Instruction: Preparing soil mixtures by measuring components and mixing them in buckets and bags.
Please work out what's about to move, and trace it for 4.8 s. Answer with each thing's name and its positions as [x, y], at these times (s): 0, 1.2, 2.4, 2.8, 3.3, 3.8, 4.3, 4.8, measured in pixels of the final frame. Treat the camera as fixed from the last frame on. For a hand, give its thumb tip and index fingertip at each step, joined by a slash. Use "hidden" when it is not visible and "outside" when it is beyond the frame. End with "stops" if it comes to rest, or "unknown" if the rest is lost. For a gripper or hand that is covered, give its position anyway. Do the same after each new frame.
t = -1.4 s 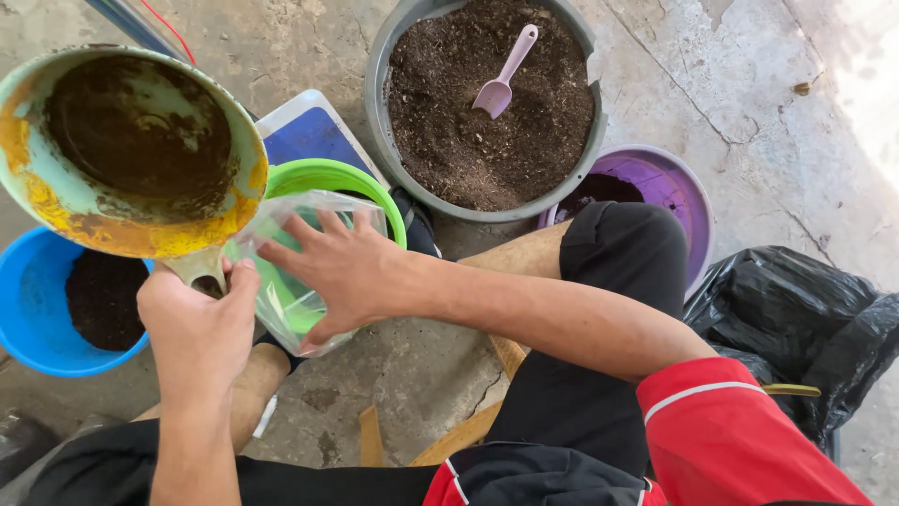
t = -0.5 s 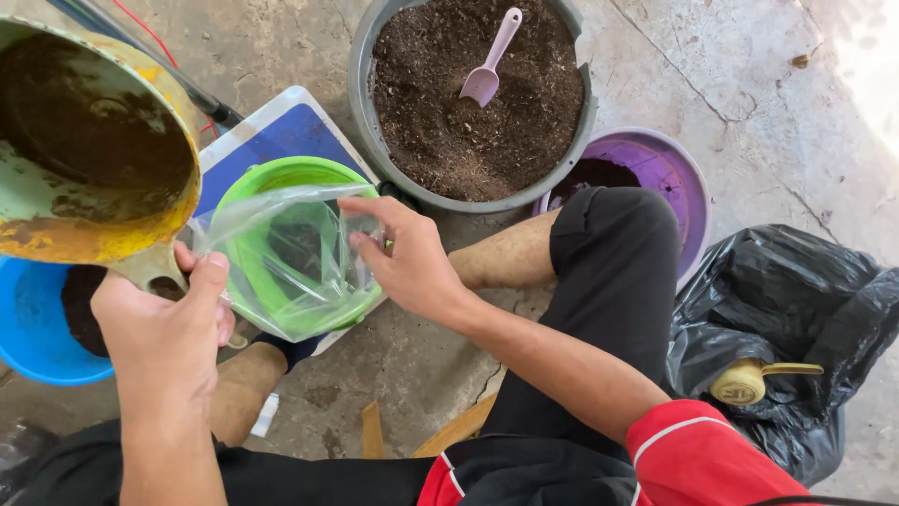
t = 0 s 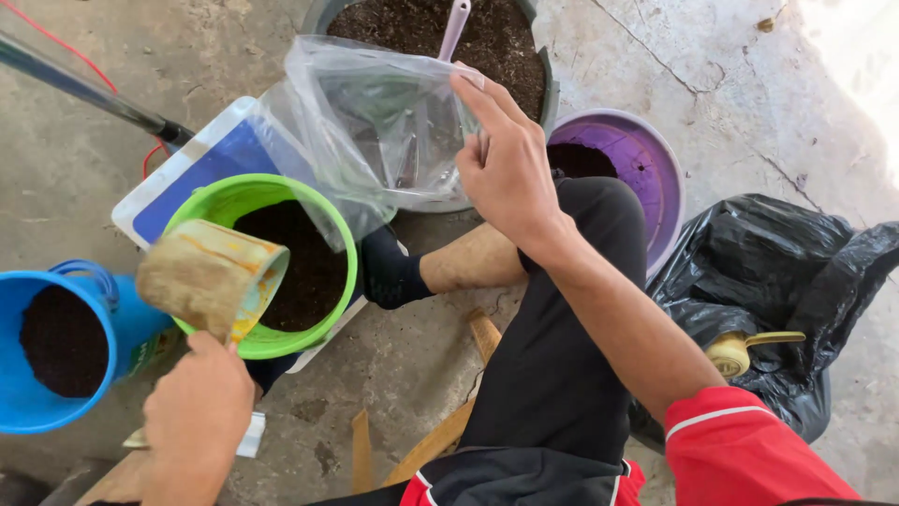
stained pale green plastic dipper: [214, 278] [281, 309] [227, 312] [121, 383] outside outside [82, 447] [48, 396]
clear plastic bag: [368, 129] [317, 222] [286, 246] [192, 334] [149, 314] [164, 291] [83, 275] [162, 299]
left hand: [232, 353]/[203, 360] [315, 354]/[318, 357] [253, 344]/[277, 360] [158, 442]/[202, 440] outside outside outside [139, 469]/[122, 479]
right hand: [475, 144]/[456, 78] [400, 265]/[364, 196] [387, 256]/[332, 181] [318, 295]/[214, 219] [251, 292]/[167, 239] [249, 290]/[171, 246] [218, 308]/[131, 265] [232, 296]/[150, 251]

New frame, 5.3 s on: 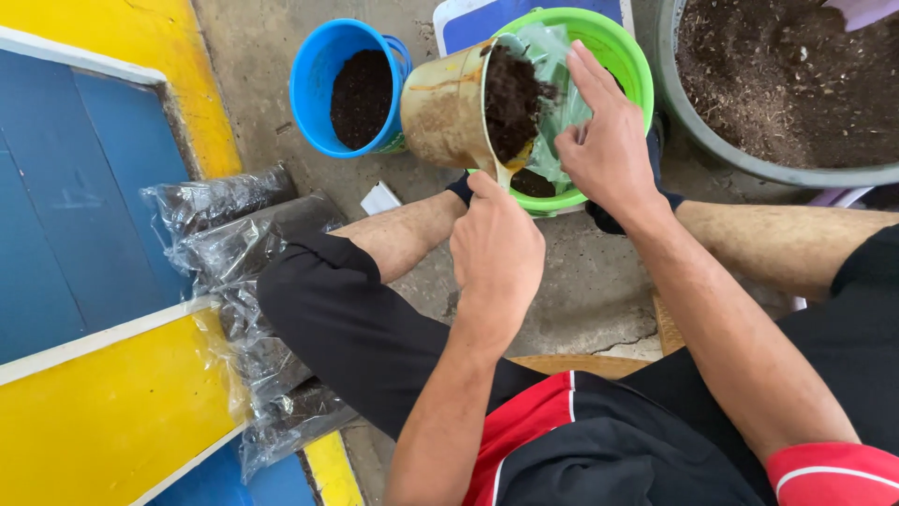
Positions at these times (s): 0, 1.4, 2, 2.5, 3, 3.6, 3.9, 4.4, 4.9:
stained pale green plastic dipper: [468, 107] [542, 75] [544, 73] [454, 54] [414, 72] [490, 50] [505, 52] [480, 40] [470, 6]
clear plastic bag: [555, 105] [576, 150] [575, 157] [560, 106] [562, 122] [591, 143] [575, 150] [568, 140] [552, 115]
left hand: [511, 206]/[486, 193] [518, 190]/[517, 169] [517, 187]/[515, 167] [486, 156]/[467, 132] [477, 150]/[461, 140] [522, 137]/[508, 120] [523, 135]/[507, 114] [511, 125]/[503, 103] [485, 108]/[480, 76]
right hand: [575, 132]/[571, 53] [591, 117]/[633, 40] [596, 121]/[632, 44] [604, 127]/[627, 48] [602, 147]/[622, 70] [633, 155]/[650, 95] [633, 148]/[640, 123] [637, 150]/[642, 107] [629, 135]/[636, 75]

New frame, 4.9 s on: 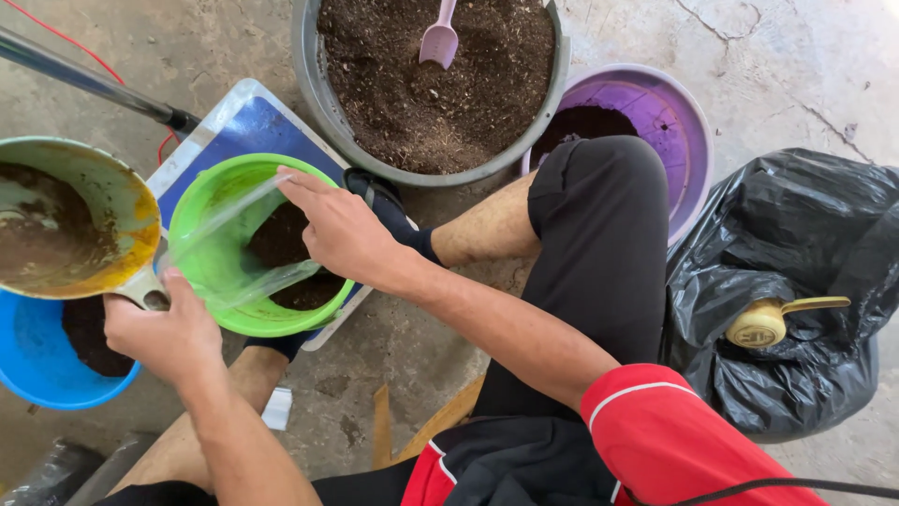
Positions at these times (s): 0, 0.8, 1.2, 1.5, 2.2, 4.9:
stained pale green plastic dipper: [67, 218] [88, 211] [68, 228] [84, 223] [86, 218] outside
clear plastic bag: [242, 250] [250, 249] [242, 250] [248, 246] [251, 245] [373, 69]
left hand: [174, 284]/[141, 263] [177, 283]/[154, 277] [163, 292]/[136, 281] [173, 296]/[150, 281] [179, 279]/[156, 285] [278, 87]/[236, 75]
right hand: [320, 224]/[282, 181] [326, 222]/[289, 183] [331, 225]/[289, 188] [326, 219]/[291, 189] [325, 237]/[273, 178] [478, 91]/outside

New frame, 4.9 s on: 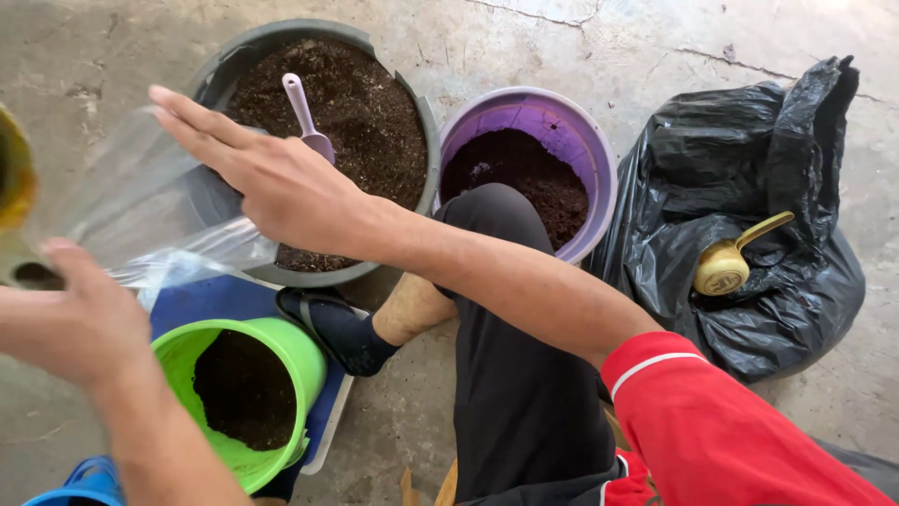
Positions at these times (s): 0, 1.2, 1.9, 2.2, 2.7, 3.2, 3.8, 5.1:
stained pale green plastic dipper: [11, 176] [130, 418] [267, 382] [262, 392] [262, 386] [240, 389] [256, 392] [189, 441]
clear plastic bag: [162, 204] [283, 248] [275, 254] [272, 246] [272, 250] [249, 266] [242, 262] [263, 255]
left hand: [85, 257]/[43, 263] [191, 475]/[173, 477] [198, 396]/[205, 375] [193, 415]/[194, 390] [277, 436]/[271, 441] [267, 438]/[265, 444] [277, 419]/[274, 454] [211, 478]/[247, 479]
right hand: [270, 178]/[170, 108] [322, 229]/[261, 191] [330, 237]/[268, 197] [331, 233]/[269, 189] [324, 240]/[259, 197] [317, 248]/[247, 206] [311, 246]/[240, 207] [312, 233]/[271, 209]

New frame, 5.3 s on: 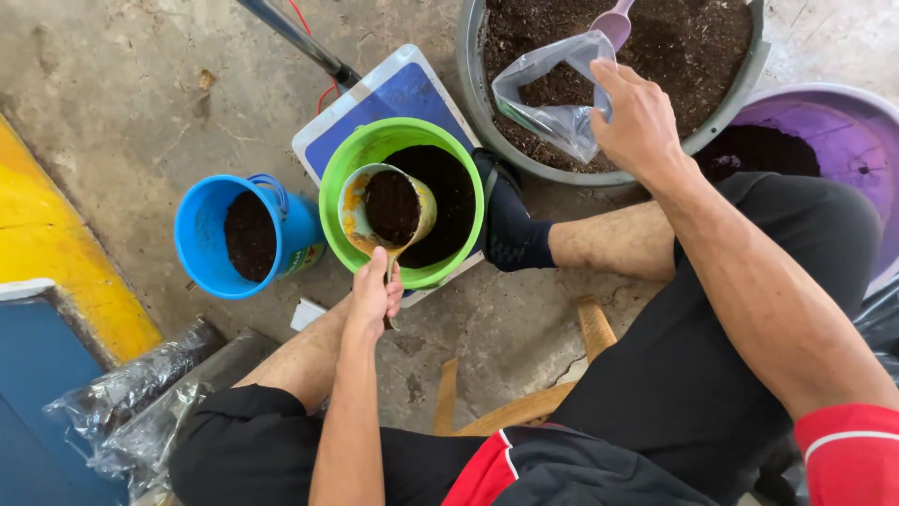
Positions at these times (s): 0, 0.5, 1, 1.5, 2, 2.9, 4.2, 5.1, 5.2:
stained pale green plastic dipper: [386, 209] [376, 212] [386, 212] [390, 211] [395, 208] [472, 117] [525, 37] [555, 27] [552, 24]
clear plastic bag: [552, 96] [542, 99] [548, 101] [549, 100] [550, 97] [564, 94] [585, 65] [596, 77] [592, 76]
left hand: [381, 247]/[398, 270] [375, 250]/[391, 273] [383, 248]/[400, 271] [389, 248]/[401, 270] [393, 247]/[404, 269] [466, 221]/[460, 206] [552, 145]/[530, 121] [539, 136]/[531, 105] [536, 138]/[529, 102]
right hand: [599, 107]/[595, 58] [613, 104]/[595, 55] [614, 112]/[600, 44] [609, 112]/[603, 42] [605, 112]/[609, 37] [598, 108]/[604, 34] [579, 109]/[606, 7] [577, 91]/[600, 8] [576, 88]/[597, 20]

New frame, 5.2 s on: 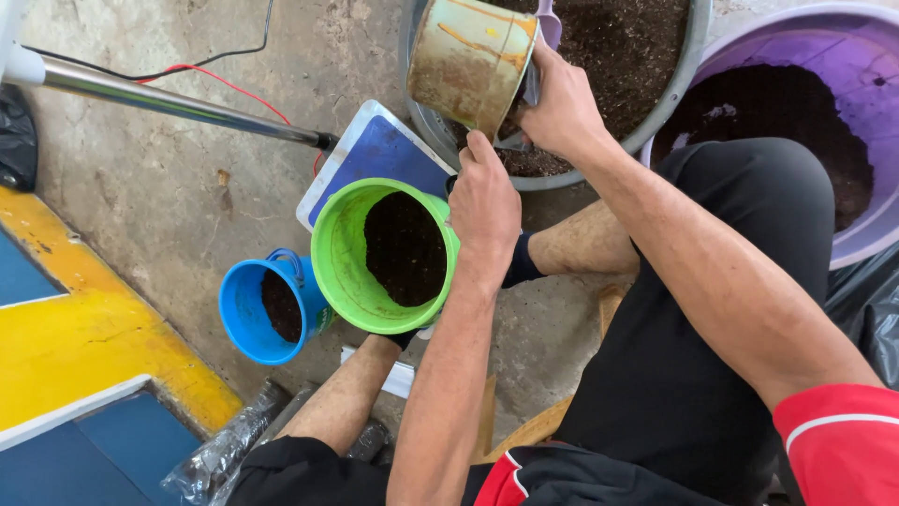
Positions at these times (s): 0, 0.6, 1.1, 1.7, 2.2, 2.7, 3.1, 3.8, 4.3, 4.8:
stained pale green plastic dipper: [471, 65] [485, 54] [477, 61] [473, 79] [389, 101] [374, 218] [366, 232] [385, 237] stops
clear plastic bag: [528, 96] [532, 114] [528, 118] [518, 151] [495, 93] [492, 93] [490, 95] [493, 100] stops
left hand: [491, 169]/[473, 140] [489, 170]/[475, 133] [482, 174]/[471, 143] [478, 180]/[469, 150] [446, 181]/[421, 162] [425, 278]/[409, 267] [424, 291]/[407, 282] [437, 295]/[420, 285] stops
right hand: [516, 110]/[515, 44] [512, 108]/[520, 69] [523, 108]/[526, 62] [521, 111]/[525, 51] [530, 115]/[541, 30] [530, 115]/[542, 33] [531, 117]/[543, 35] stops

